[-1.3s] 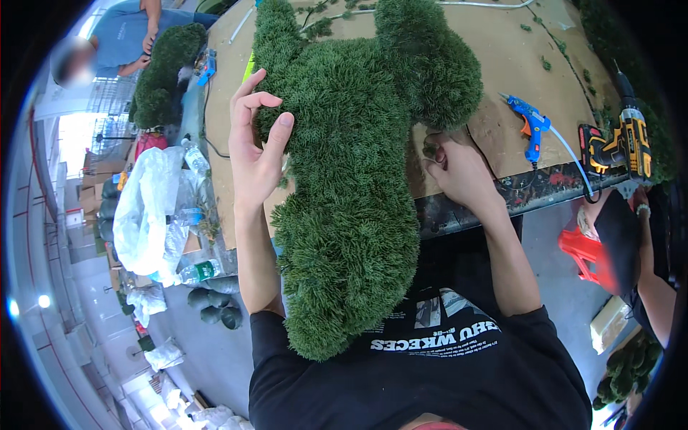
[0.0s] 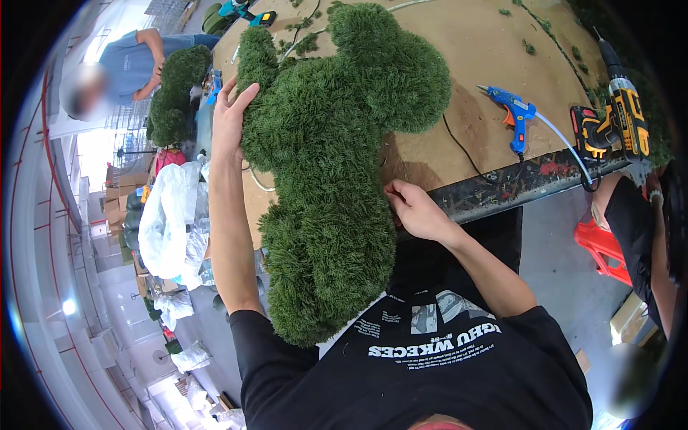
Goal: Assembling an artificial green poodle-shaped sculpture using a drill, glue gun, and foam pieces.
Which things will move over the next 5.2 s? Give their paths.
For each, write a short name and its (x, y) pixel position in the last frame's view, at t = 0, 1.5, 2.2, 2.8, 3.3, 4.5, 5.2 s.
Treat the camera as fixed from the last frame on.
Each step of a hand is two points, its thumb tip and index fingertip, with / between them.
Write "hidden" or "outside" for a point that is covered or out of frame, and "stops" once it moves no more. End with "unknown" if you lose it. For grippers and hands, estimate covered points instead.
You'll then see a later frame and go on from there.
left hand: (257, 84)/(240, 77) (413, 42)/(410, 33) (405, 43)/(406, 29) (398, 52)/(412, 37) (399, 50)/(415, 36) (398, 50)/(416, 38) (396, 49)/(411, 36)
right hand: (388, 196)/(385, 197) (432, 151)/(421, 150) (414, 67)/(396, 60) (426, 77)/(405, 68) (458, 299)/(444, 272) (449, 194)/(442, 184) (502, 149)/(512, 144)

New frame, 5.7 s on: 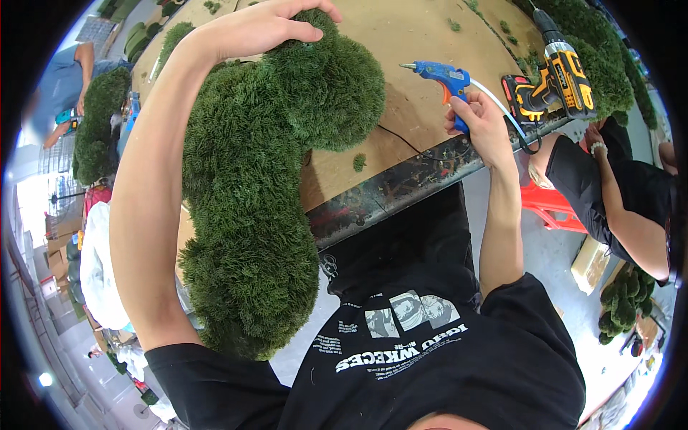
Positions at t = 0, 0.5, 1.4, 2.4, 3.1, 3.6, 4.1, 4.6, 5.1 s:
blue hot glue gun: (450, 80) (415, 60) (379, 65) (373, 68) (371, 69) (392, 68) (452, 77) stops
small green foliage tuft: (359, 162) (359, 162) (359, 162) (359, 162) (359, 162) (359, 162) (359, 162) (359, 160) (379, 164)
right hand: (449, 99)/(452, 102) (397, 92)/(385, 82) (363, 91)/(370, 70) (362, 93)/(368, 73) (363, 93)/(374, 75) (378, 98)/(384, 76) (448, 92)/(466, 88) (355, 170)/(369, 157) (377, 170)/(382, 160)

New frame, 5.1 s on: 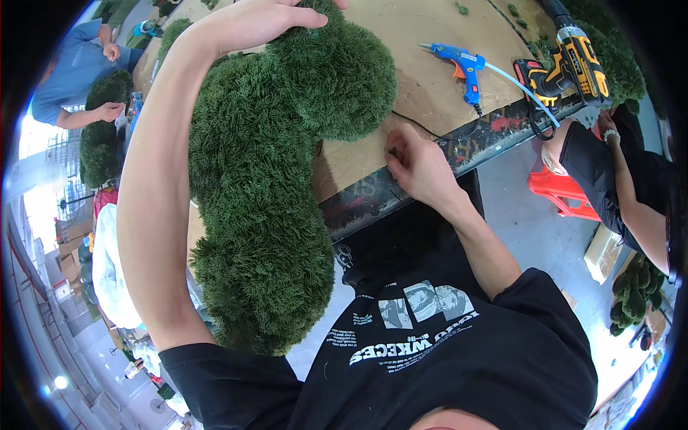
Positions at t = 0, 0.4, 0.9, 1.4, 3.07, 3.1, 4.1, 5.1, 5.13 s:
green poodle-shaped sculpture: (258, 166) (258, 163) (257, 160) (261, 153) (258, 152) (259, 154) (262, 172) stops
small green foliage tuft: (394, 153) (401, 155) (413, 148) (416, 37) hidden hidden hidden hidden hidden
small green foliage tuft: hidden hidden hidden hidden hidden hidden (382, 30) (332, 25) (331, 26)
left hand: (322, 19)/(339, 8) (327, 20)/(345, 8) (313, 23)/(331, 11) (310, 26)/(329, 13) (315, 38)/(335, 20) (316, 37)/(336, 20) (319, 21)/(337, 8) stops
right hand: (392, 158)/(396, 148) (404, 160)/(403, 149) (406, 155)/(408, 146) (411, 44)/(413, 39) outside outside (379, 36)/(364, 25) (338, 27)/(336, 22) (338, 27)/(336, 22)

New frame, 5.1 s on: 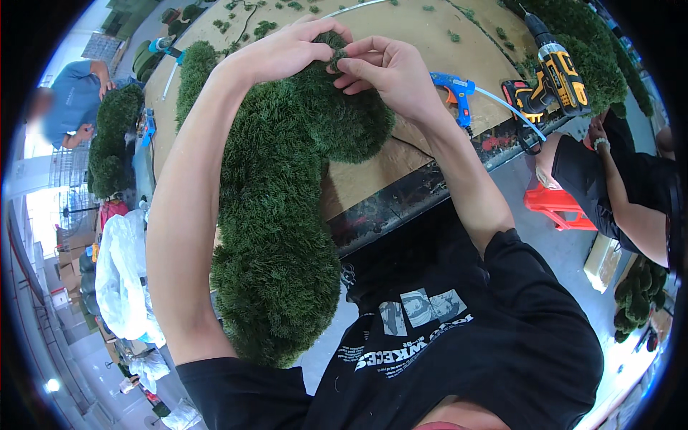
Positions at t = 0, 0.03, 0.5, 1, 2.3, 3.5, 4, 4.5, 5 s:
left hand: (321, 52)/(343, 39) (322, 53)/(344, 39) (323, 52)/(341, 40) (322, 53)/(343, 41) (313, 64)/(343, 39) (320, 52)/(349, 44) stops

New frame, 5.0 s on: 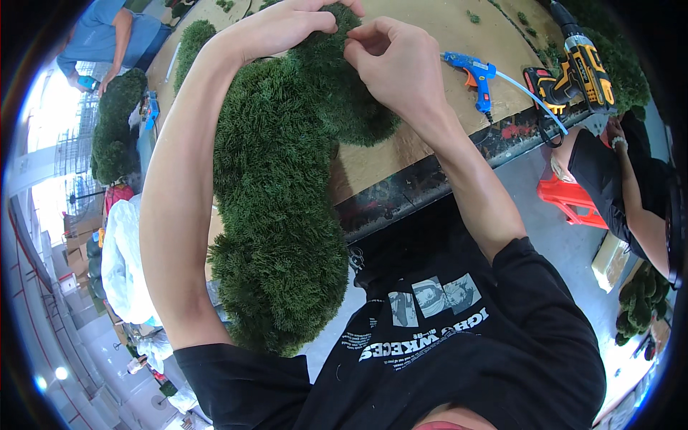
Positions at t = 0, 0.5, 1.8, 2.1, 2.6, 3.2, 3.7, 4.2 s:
left hand: (328, 25)/(359, 16) (327, 25)/(360, 17) (328, 25)/(357, 16) (329, 24)/(359, 15) (325, 25)/(356, 15) (325, 20)/(351, 14) (325, 19)/(347, 14) (337, 47)/(349, 13)
right hand: (348, 46)/(353, 36) (348, 44)/(352, 37) (350, 34)/(361, 36) (349, 34)/(360, 35) (346, 36)/(359, 34) (339, 34)/(354, 34) (337, 47)/(336, 35) (352, 49)/(341, 43)

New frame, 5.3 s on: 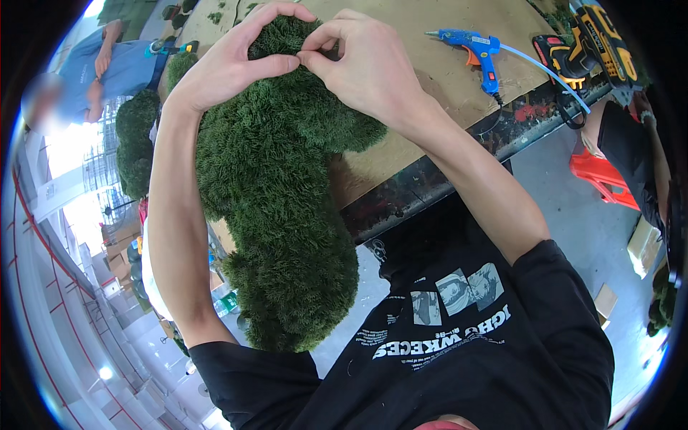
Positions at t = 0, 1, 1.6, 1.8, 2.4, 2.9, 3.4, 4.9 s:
green poodle-shaped sculpture: (275, 172) (275, 175) (274, 177) (274, 178) (275, 183) (277, 187) (276, 189) (276, 183)
left hand: (294, 61)/(314, 20) (286, 63)/(313, 19) (283, 60)/(311, 16) (278, 55)/(312, 16) (277, 43)/(304, 14) (281, 27)/(305, 10) (284, 26)/(307, 8) (287, 59)/(304, 9)
right hand: (307, 58)/(313, 47) (312, 53)/(321, 45) (310, 47)/(336, 30) (312, 46)/(338, 24) (305, 40)/(320, 9) (305, 58)/(307, 49) (299, 51)/(300, 46) (306, 38)/(324, 27)

